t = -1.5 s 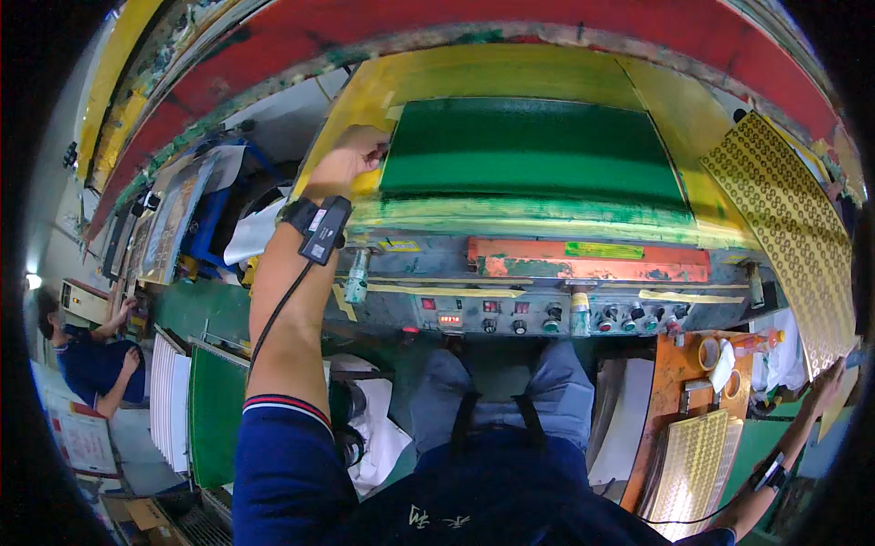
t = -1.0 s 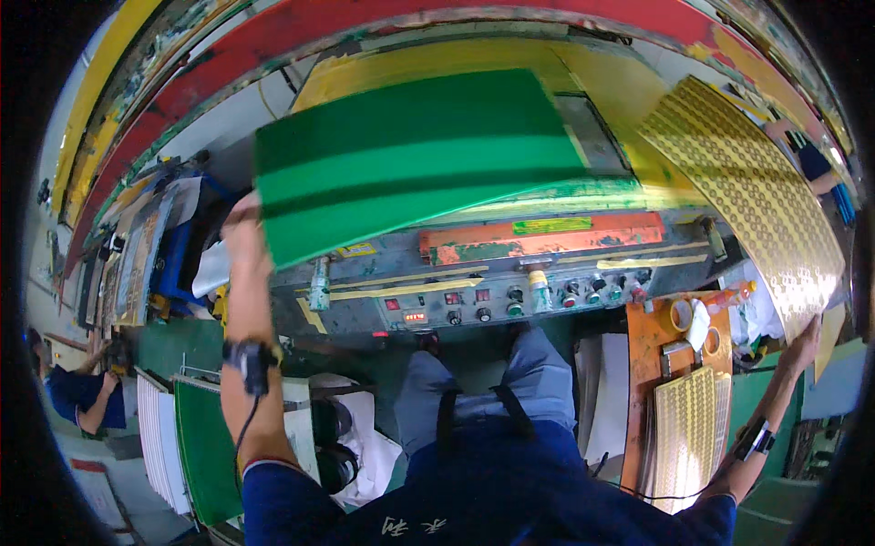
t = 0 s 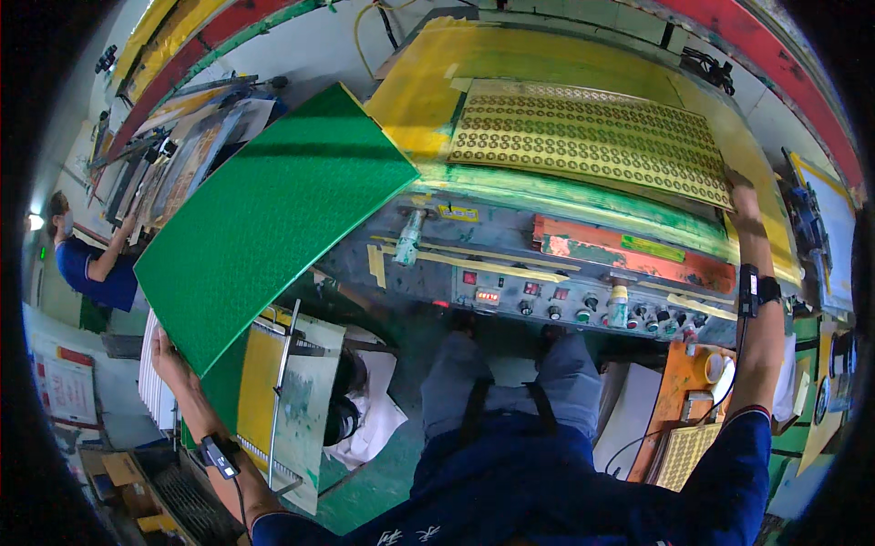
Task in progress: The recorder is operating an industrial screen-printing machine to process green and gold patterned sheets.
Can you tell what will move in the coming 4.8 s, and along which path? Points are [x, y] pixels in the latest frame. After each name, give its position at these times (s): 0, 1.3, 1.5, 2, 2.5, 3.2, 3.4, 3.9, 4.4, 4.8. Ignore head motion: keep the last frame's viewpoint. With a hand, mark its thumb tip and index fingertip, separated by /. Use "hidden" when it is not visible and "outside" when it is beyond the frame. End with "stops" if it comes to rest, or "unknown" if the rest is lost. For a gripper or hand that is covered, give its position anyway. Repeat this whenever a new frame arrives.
green coated sheet: [273, 222] [271, 226] [273, 226] [271, 230] [262, 235] [243, 300] [232, 360] [180, 377] [181, 372] [185, 372]
patterned sheet, gold or green: [591, 136] [586, 139] [591, 140] [585, 137] [564, 146] [534, 167] [534, 167] hidden hidden hidden
left hand: [160, 328]/[166, 320] [161, 334]/[166, 326] [165, 334]/[170, 327] [164, 342]/[169, 334] [162, 353]/[165, 350] [162, 447]/[161, 399] [155, 489]/[148, 437] [170, 484]/[151, 476] [187, 459]/[174, 452] [191, 465]/[181, 461]
right hand: [728, 165]/[723, 159] [721, 167]/[720, 163] [726, 180]/[725, 179] [720, 170]/[718, 175] [564, 120]/[563, 114] [382, 150]/[371, 155] [341, 196]/[340, 221] [214, 264]/[220, 266] [187, 302]/[176, 286] [193, 297]/[174, 288]

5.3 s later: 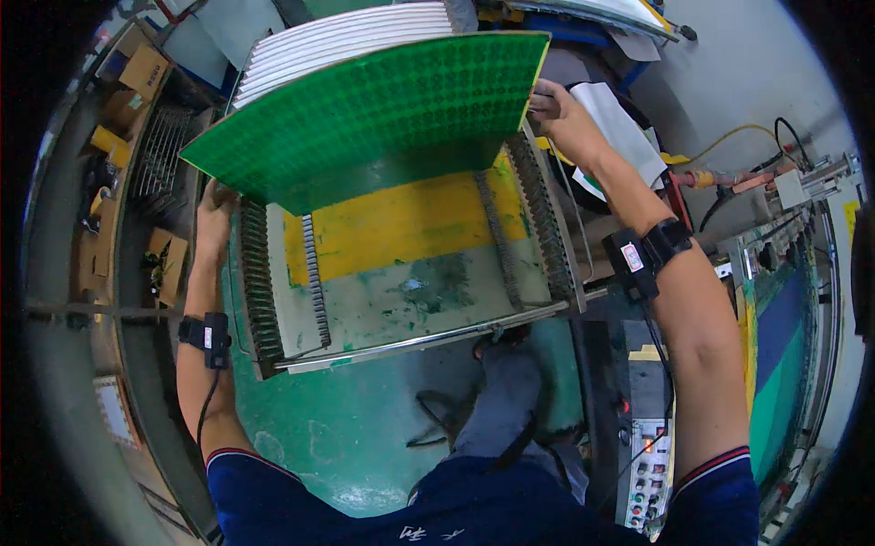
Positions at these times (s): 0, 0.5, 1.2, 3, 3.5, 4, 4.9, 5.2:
green coated sheet: [376, 120] [465, 183] stops
left hand: [230, 201]/[221, 176] [343, 165]/[348, 129] [793, 366]/[792, 361] unknown
right hand: [543, 129]/[530, 84] [582, 311]/[577, 288] [720, 533]/[710, 534] unknown

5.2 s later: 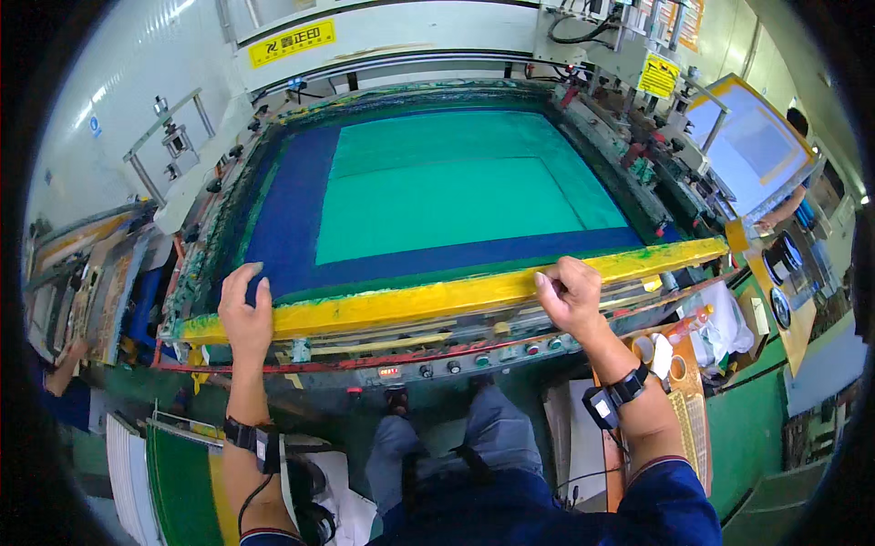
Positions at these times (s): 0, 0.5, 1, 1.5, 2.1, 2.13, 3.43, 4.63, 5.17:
patterned sheet, gold or green: hidden [434, 275] [435, 225] [441, 233] [412, 255] [413, 256] [423, 200] [449, 240] [456, 246]
left hand: [259, 283]/[255, 268] [379, 415]/[387, 395] [312, 229]/[318, 228] [299, 229]/[304, 226] [243, 300]/[250, 283] [242, 306]/[249, 287] [279, 232]/[284, 217] [324, 237]/[313, 235] [326, 238]/[315, 235]
right hand: [539, 276]/[551, 285] [520, 374]/[528, 366] [569, 305]/[572, 303] [585, 202]/[583, 198] [619, 200]/[587, 186] [628, 209]/[596, 189] [605, 184]/[595, 186] [596, 192]/[596, 181] [602, 196]/[604, 183]

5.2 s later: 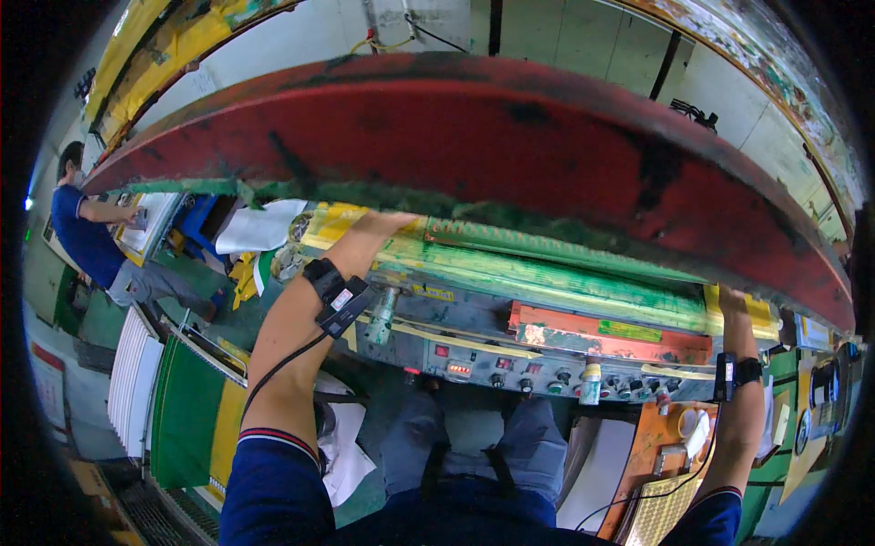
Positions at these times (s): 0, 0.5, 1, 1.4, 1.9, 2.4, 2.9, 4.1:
patterned sheet, gold or green: [567, 254] [570, 244] [573, 264] [574, 260] [576, 255] [590, 221] [590, 221] hidden
gold patterned sheet: [664, 508] [664, 508] [664, 508] [664, 508] [664, 508] [664, 508] [669, 535] [642, 533]
left hand: [428, 197]/[414, 189] [425, 227]/[422, 213] [430, 245]/[417, 240] [426, 243]/[418, 236] [436, 234]/[422, 223] [434, 364]/[446, 344] [477, 432]/[488, 420] [591, 468]/[591, 464]
right hand: [718, 257]/[722, 243] [717, 253]/[712, 247] [737, 257]/[729, 252] [719, 266]/[724, 255] [713, 264]/[714, 258] [593, 441]/[596, 431] [637, 484]/[645, 475] [565, 518]/[571, 505]

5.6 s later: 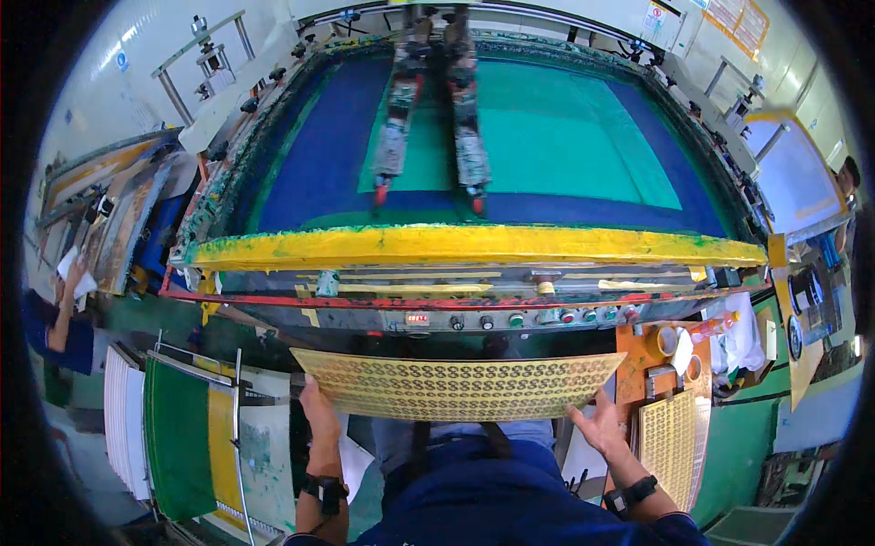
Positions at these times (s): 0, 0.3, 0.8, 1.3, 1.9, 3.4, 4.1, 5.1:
gold patterned sheet: [458, 386] [458, 386] [455, 387] [456, 383] [455, 374] [448, 372] [434, 373] [754, 229]
left hand: [305, 377]/[323, 367] [308, 375]/[325, 367] [309, 379]/[327, 372] [308, 378]/[325, 369] [311, 372]/[323, 365] [306, 373]/[323, 367] [291, 377]/[306, 368] [334, 191]/[340, 192]
right hand: [571, 409]/[584, 384] [576, 409]/[588, 390] [581, 409]/[590, 395] [589, 405]/[590, 389] [580, 401]/[589, 375] [585, 392]/[587, 377] [585, 383]/[583, 372] [797, 331]/[798, 325]

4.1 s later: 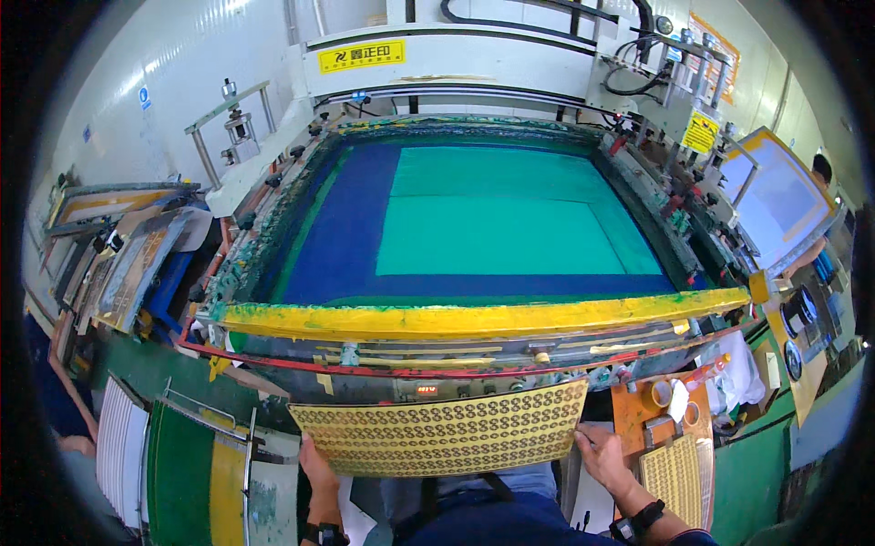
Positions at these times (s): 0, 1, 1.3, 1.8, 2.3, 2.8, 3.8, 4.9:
patterned sheet, gold or green: hidden [495, 246] [495, 246] [498, 256] [472, 252] [260, 321] [232, 334] [233, 331]
gold patterned sheet: [443, 433] [738, 273] [731, 280] [740, 286] [732, 287] [537, 219] [498, 240] [500, 241]
left hand: [305, 434]/[320, 427] [355, 270]/[359, 271] [367, 247]/[364, 252] [366, 235]/[375, 236] [319, 253]/[323, 249] [140, 398]/[142, 387] [121, 420]/[122, 411] [121, 422]/[122, 413]
right hand: [581, 436]/[579, 427] [787, 355]/[788, 349] [791, 339]/[784, 340] [789, 354]/[793, 345] [784, 361]/[786, 355] [682, 243]/[675, 241] [623, 234]/[620, 232] [622, 231]/[621, 238]

